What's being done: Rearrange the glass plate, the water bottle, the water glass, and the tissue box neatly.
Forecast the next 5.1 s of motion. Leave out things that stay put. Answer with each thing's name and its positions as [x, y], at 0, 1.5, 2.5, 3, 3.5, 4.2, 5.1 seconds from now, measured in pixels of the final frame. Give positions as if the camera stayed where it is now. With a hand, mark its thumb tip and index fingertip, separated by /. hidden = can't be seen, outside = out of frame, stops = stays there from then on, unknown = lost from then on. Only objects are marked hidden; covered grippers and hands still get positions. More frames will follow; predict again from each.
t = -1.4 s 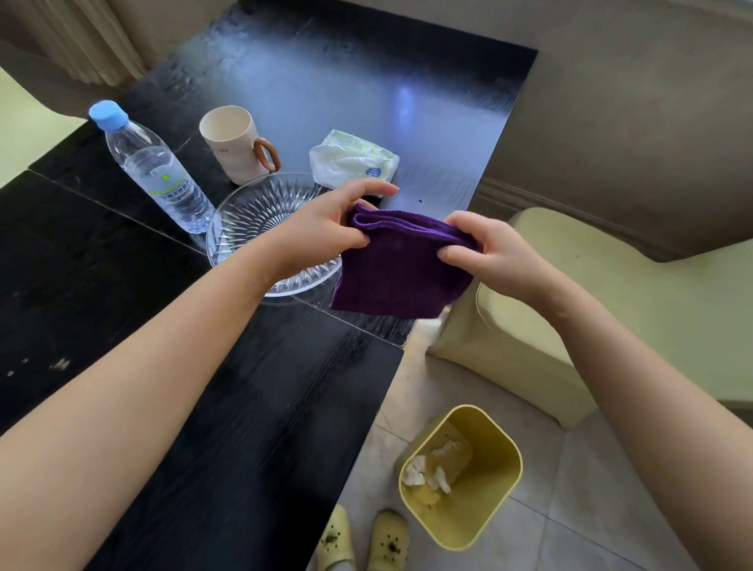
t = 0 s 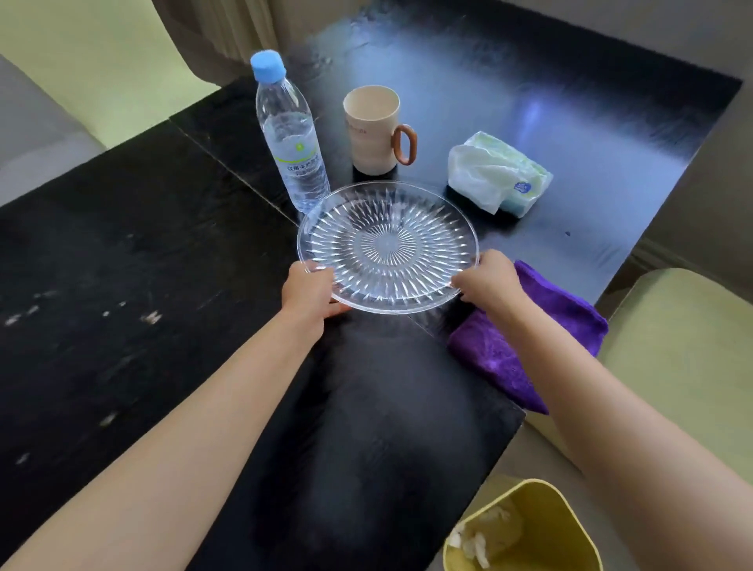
clear glass plate: [387, 246] [140, 324] [116, 318] stops
water bottle with blue cap: [292, 141] [197, 185] [179, 175] stops
beige mug with brown handle: [374, 130] [374, 130] [374, 130] [380, 126] [347, 142] [235, 234] [233, 240]
soft tissue pack: [499, 174] [499, 174] [499, 174] [491, 176] [465, 167] [344, 244] [263, 338]
left hand: [333, 276]/[332, 266] [64, 402]/[32, 387] [344, 201]/[316, 172] [398, 145]/[342, 99] [374, 160]/[318, 121] [282, 248]/[195, 234] [235, 359]/[233, 368]
right hand: [462, 281]/[460, 283] [175, 209]/[209, 168] [432, 168]/[442, 144] [484, 205]/[505, 162] [473, 188]/[484, 157] [354, 272]/[363, 232] [289, 358]/[289, 306]

